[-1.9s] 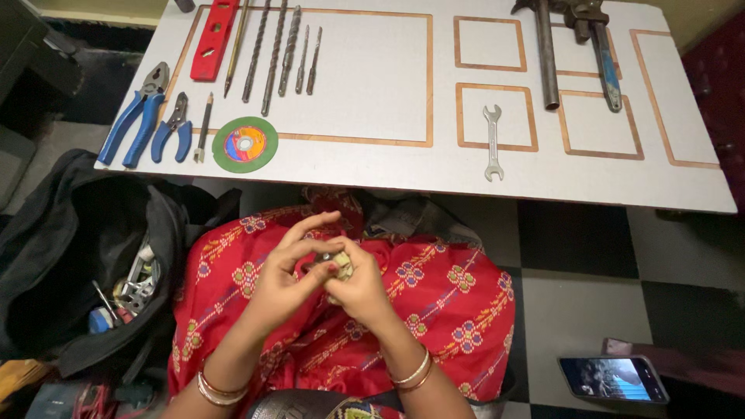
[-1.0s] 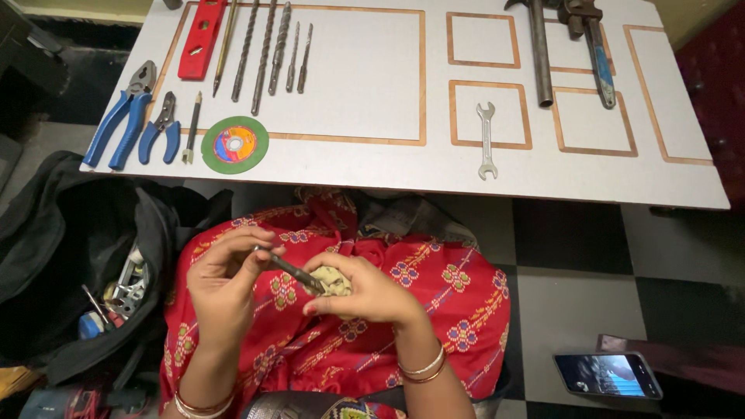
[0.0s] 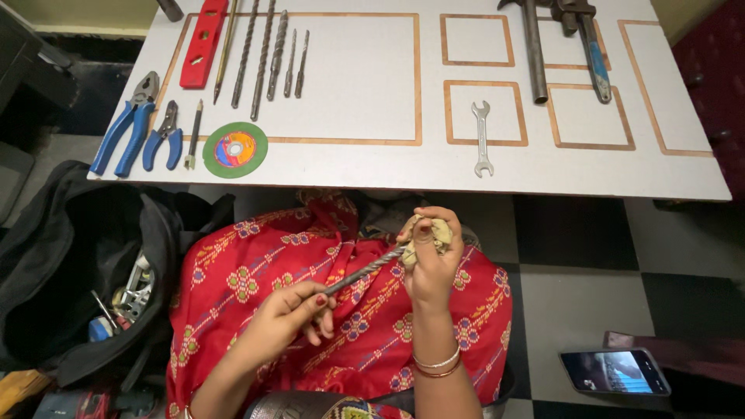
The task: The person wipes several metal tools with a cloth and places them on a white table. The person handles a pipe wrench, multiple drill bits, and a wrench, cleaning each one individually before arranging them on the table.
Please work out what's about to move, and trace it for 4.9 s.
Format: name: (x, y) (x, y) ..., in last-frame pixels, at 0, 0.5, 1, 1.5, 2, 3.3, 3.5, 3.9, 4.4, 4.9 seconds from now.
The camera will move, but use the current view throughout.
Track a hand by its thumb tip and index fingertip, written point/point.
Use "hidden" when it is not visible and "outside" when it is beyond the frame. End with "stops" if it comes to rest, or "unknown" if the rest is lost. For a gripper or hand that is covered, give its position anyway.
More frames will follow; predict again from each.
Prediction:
short thick dark drill bit: (363, 271) (345, 237) (349, 198) (329, 69) (327, 70) (323, 70) (318, 67) stops
crumpled beige cloth: (431, 237) (408, 253) (362, 239) (336, 96) (331, 92) (334, 95) (342, 134) (397, 266) stops
left hand: (319, 297)/(333, 306) (306, 276)/(320, 286) (328, 240)/(346, 251) (340, 224)/(361, 229) (351, 228)/(368, 233) (351, 226)/(368, 234) (350, 225)/(365, 233) (280, 217)/(332, 220) (99, 277)/(168, 256) (70, 273)/(84, 277)
right hand: (424, 223)/(421, 213) (423, 214)/(410, 221) (342, 213)/(341, 211) (322, 76)/(335, 82) (320, 75)/(329, 77) (319, 76)/(335, 81) (322, 117)/(333, 118) (408, 221)/(384, 217) (421, 224)/(391, 228) (420, 226)/(392, 231)

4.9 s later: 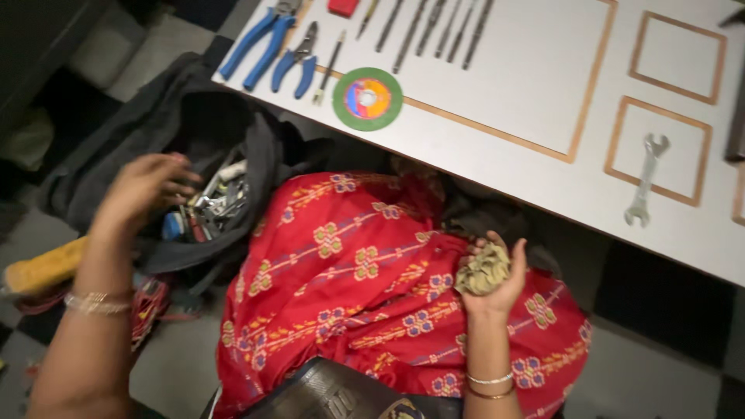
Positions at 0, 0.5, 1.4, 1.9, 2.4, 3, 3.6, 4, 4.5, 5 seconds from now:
crumpled beige cloth: (483, 269) (487, 269) (481, 263) (478, 261) (475, 258) (474, 259) (470, 256) (466, 251) (460, 258) (471, 261)
bunch of silver open-end wrenches: hidden (237, 194) (236, 178) (236, 181) (234, 184) (223, 186) (107, 158) (273, 233) (360, 276) (368, 289)
long steel ring spanner: hidden hidden hidden hidden hidden hidden (88, 181) (259, 246) (355, 280) (376, 276)
left hand: (174, 161)/(183, 168) (239, 194)/(227, 198) (245, 191)/(236, 182) (245, 186)/(231, 184) (252, 197)/(239, 197) (231, 182)/(237, 181) (76, 143)/(99, 150) (256, 207)/(278, 208) (327, 226)/(344, 213) (329, 233)/(332, 213)
right hand: (526, 243)/(492, 237) (523, 242)/(497, 235) (511, 236)/(488, 232) (508, 233)/(486, 230) (503, 231)/(482, 227) (502, 231)/(481, 227) (500, 230)/(479, 226) (492, 224)/(474, 221) (481, 232)/(464, 231) (496, 234)/(472, 234)

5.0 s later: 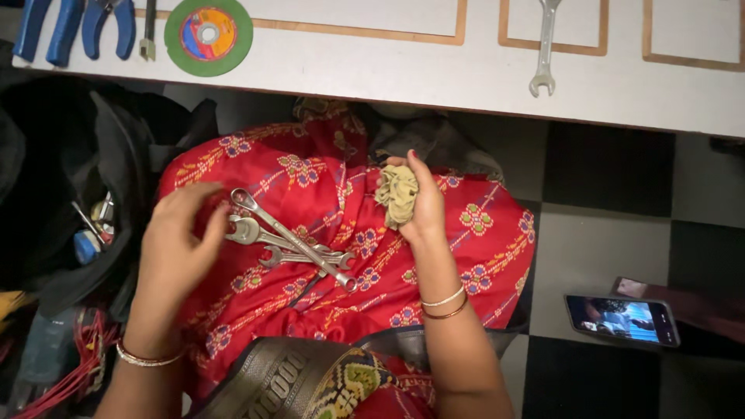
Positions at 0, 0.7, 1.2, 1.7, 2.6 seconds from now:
crumpled beige cloth: (397, 193) (399, 197) (292, 244) (382, 211) (422, 211)
long steel ring spanner: (293, 240) (301, 245) (322, 245) (346, 244) (355, 244)
left hand: (222, 211)/(218, 188) (255, 218)/(254, 209) (270, 217)/(288, 200) (322, 272)/(336, 233) (308, 269)/(342, 266)
right hand: (414, 157)/(391, 164) (425, 154)/(394, 164) (284, 267)/(280, 199) (366, 206)/(353, 193) (464, 172)/(433, 156)

